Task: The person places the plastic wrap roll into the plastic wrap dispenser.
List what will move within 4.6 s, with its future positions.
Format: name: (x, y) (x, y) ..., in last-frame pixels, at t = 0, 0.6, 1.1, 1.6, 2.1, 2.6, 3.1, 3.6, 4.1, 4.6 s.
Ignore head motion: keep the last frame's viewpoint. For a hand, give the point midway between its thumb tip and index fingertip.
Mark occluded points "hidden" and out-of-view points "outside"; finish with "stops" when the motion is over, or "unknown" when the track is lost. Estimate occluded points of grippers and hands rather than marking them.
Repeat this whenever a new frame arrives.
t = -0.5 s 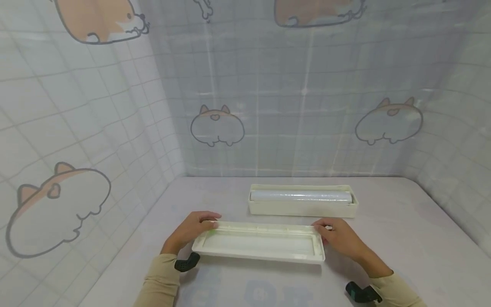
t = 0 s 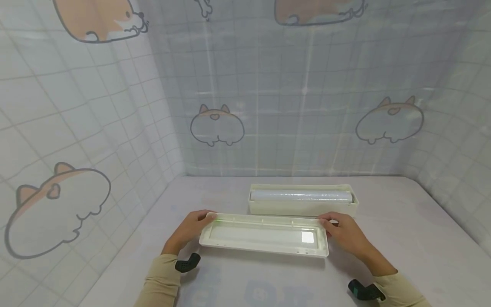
white plastic wrap dispenser lid: (265, 235) (269, 231) (276, 224) (278, 222) (281, 221) (283, 217) (288, 210) (290, 206) (295, 199) (298, 190)
left hand: (209, 216) (208, 215) (213, 210) (216, 205) (218, 203) (220, 203) (223, 203) (224, 200) (228, 194) (231, 188)
right hand: (313, 222) (318, 217) (326, 207) (331, 207) (334, 211) (338, 206) (344, 199) (346, 195) (351, 190) (355, 182)

